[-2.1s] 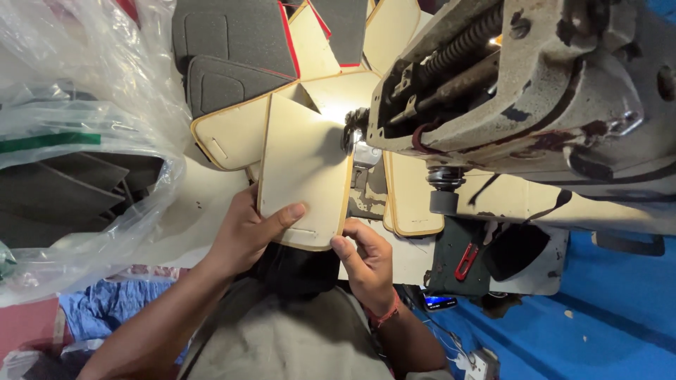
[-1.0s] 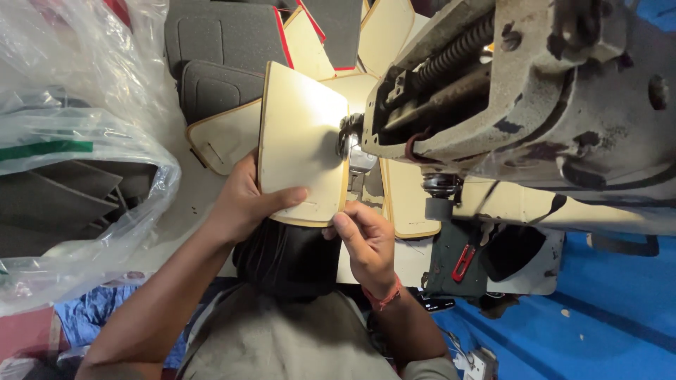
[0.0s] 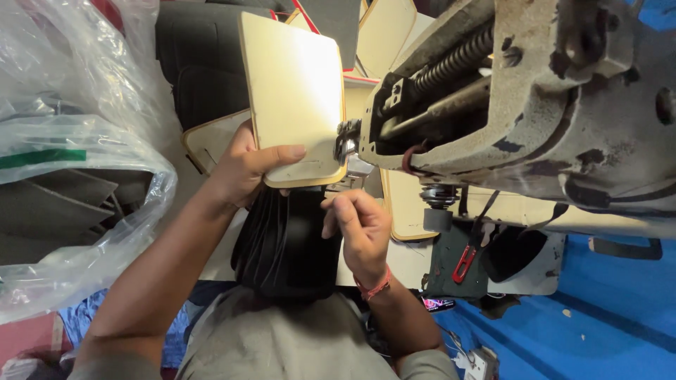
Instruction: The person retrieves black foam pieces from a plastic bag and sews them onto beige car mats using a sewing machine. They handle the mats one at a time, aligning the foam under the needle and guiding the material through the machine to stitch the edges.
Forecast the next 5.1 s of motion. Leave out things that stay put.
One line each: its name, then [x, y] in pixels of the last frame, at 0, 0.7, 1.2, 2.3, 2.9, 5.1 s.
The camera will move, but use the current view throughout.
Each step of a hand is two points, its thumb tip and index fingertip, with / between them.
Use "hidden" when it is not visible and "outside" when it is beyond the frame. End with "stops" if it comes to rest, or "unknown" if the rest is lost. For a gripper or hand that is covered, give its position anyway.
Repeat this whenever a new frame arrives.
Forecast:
beige mat panel with dark foam backing: [296, 106] [259, 135] [267, 161] [274, 137] [281, 138] [291, 167]
left hand: [298, 151]/[309, 123] [282, 173]/[288, 150] [302, 187]/[295, 164] [310, 149]/[306, 139] [291, 154]/[312, 165] [278, 143]/[276, 118]
right hand: [341, 201]/[328, 206] [330, 224]/[322, 232] [329, 227]/[323, 233] [326, 225]/[320, 231] [316, 235]/[316, 234] [667, 250]/outside

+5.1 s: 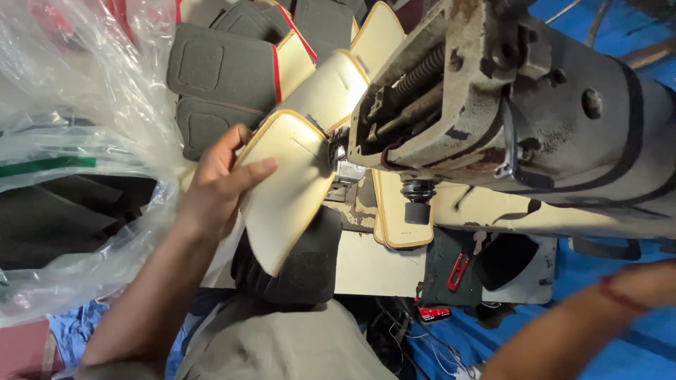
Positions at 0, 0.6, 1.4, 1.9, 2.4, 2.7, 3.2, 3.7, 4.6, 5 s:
beige mat panel with dark foam backing: [285, 185] [294, 198] [296, 197] [295, 183] [297, 163] [299, 151] [300, 123] [309, 110] [297, 126] [297, 126]
beige mat panel with tan edging: [399, 211] [399, 211] [399, 211] [399, 211] [399, 211] [399, 211] [399, 211] [399, 211] [398, 213] [397, 235]
black foam piece: [306, 262] [306, 262] [306, 262] [306, 262] [306, 262] [306, 262] [306, 262] [306, 262] [298, 260] [290, 269]
left hand: [273, 162]/[272, 140] [271, 186]/[279, 160] [278, 198]/[278, 178] [288, 215]/[277, 184] [296, 198]/[278, 164] [298, 184]/[279, 155] [298, 152]/[282, 119] [306, 137]/[290, 115] [301, 257]/[283, 229] [284, 262]/[282, 243]
right hand: [641, 265]/outside [314, 256]/[305, 250] [333, 258]/[321, 257] [331, 251]/[316, 251] [336, 229]/[322, 237] [339, 216]/[325, 223] [475, 258]/[481, 248] [542, 250]/[580, 251] [387, 229]/[420, 214] [410, 244]/[423, 220]

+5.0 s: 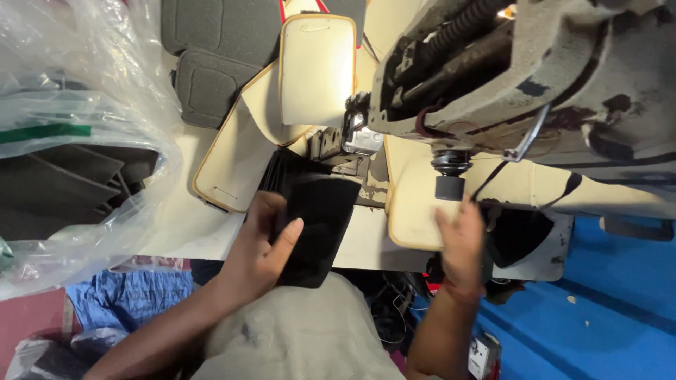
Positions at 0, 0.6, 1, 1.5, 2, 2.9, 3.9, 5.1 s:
beige mat panel with tan edging: [420, 198] [322, 232] [319, 228] [310, 206] [311, 186] [314, 173] [308, 157] [315, 90]
black foam piece: [314, 229] [322, 176] [312, 170] hidden hidden hidden hidden hidden
left hand: [301, 226]/[299, 207] [294, 226]/[311, 205] [303, 223]/[312, 203] [291, 196]/[301, 177] [292, 168]/[301, 154] [296, 151]/[306, 135] [299, 195]/[303, 173] [309, 135]/[312, 100]
right hand: [429, 210]/[443, 186] [358, 245]/[373, 233] [355, 244]/[371, 235] [353, 232]/[346, 237] [370, 213]/[364, 211] [398, 227]/[395, 206] [340, 227]/[331, 224] [353, 167]/[336, 173]

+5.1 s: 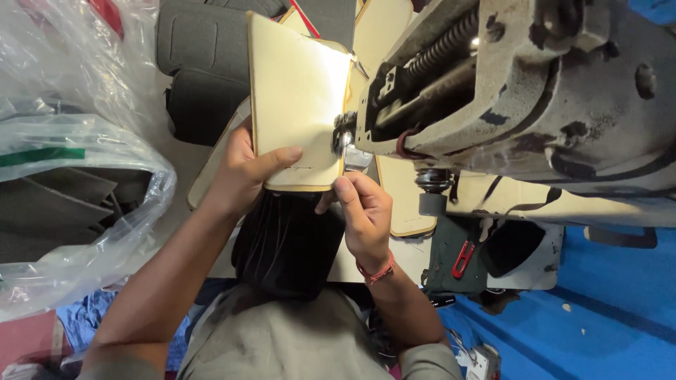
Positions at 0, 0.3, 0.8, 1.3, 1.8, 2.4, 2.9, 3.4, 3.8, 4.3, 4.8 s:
beige mat panel with tan edging: [300, 109] [298, 100] [261, 115] [256, 140] [266, 159] [270, 153] [269, 137] [275, 148] [288, 154] [292, 179] [298, 186]
left hand: [296, 152]/[299, 116] [294, 142]/[297, 112] [288, 151]/[281, 135] [290, 188]/[286, 165] [294, 182]/[291, 168] [301, 170]/[302, 166] [305, 154]/[309, 153] [303, 156]/[315, 159] [317, 225]/[314, 211] [296, 145]/[303, 111] [292, 155]/[295, 123]
right hand: [341, 182]/[324, 187] [339, 193]/[322, 194] [332, 223]/[318, 223] [330, 228]/[321, 227] [327, 231]/[318, 230] [327, 231]/[319, 230] [328, 230]/[320, 230] [328, 229]/[320, 229] [331, 236]/[322, 231] [331, 244]/[322, 235] [319, 239]/[303, 226]

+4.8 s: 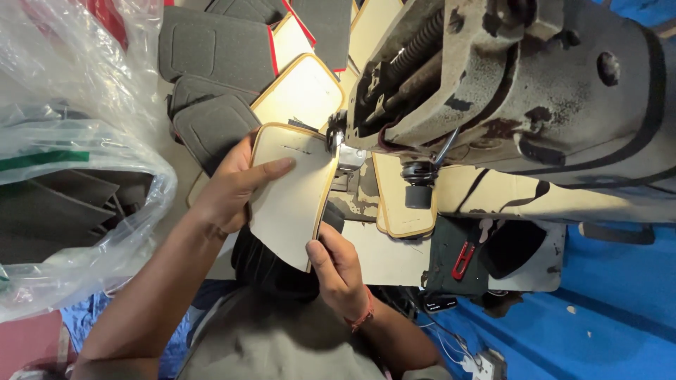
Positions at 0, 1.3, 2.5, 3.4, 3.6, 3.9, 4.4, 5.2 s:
beige mat panel with dark foam backing: [214, 129] [214, 129] [214, 129] [214, 129] [214, 129] [207, 118] [224, 103] [224, 103]
beige mat panel with tan edging: [292, 192] [291, 161] [289, 94] [306, 74] [278, 96] [286, 96] stops
black foam piece: [290, 280] [290, 280] [290, 280] [290, 280] [290, 280] [290, 280] [290, 280] [296, 238]
left hand: [285, 161]/[290, 131] [287, 187]/[260, 141] [292, 125]/[254, 77] [308, 99]/[288, 53] [301, 151]/[259, 87] [261, 147]/[265, 104] [277, 180]/[260, 134] [288, 229]/[278, 222]
right hand: [312, 244]/[297, 232] [331, 234]/[315, 239] [450, 228]/[445, 227] [519, 217]/[534, 214] [384, 195]/[406, 168] [345, 149]/[342, 131] [339, 206]/[346, 188] [388, 210]/[419, 198]

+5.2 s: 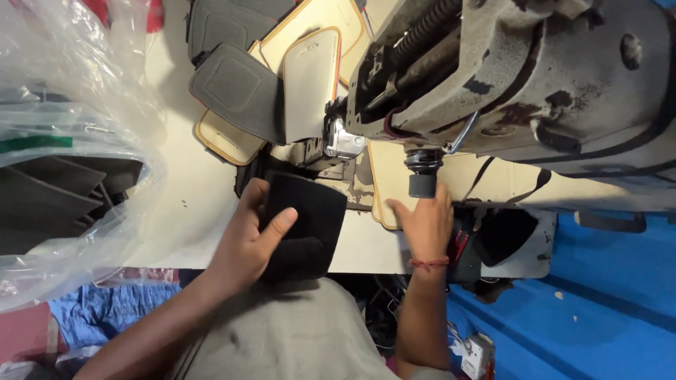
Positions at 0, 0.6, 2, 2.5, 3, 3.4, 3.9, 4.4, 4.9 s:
beige mat panel with tan edging: [399, 185] [308, 228] [284, 185] [287, 178] [290, 173] [284, 167] [281, 170] [281, 152] [281, 121]
black foam piece: [302, 227] [309, 172] hidden hidden hidden hidden hidden hidden hidden
left hand: [292, 218]/[282, 211] [267, 191]/[300, 183] [276, 166]/[285, 148] [273, 156]/[283, 132] [276, 146]/[288, 128] [284, 209]/[277, 167] [282, 205]/[281, 177] [281, 193]/[284, 155] [284, 157]/[291, 129]
right hand: [389, 199]/[420, 187] [346, 239]/[348, 229] [364, 211]/[365, 209] [525, 206]/[566, 209] [355, 230]/[345, 214] [325, 230]/[316, 228] [320, 239]/[309, 237] [325, 221]/[312, 219] [328, 189]/[316, 194]

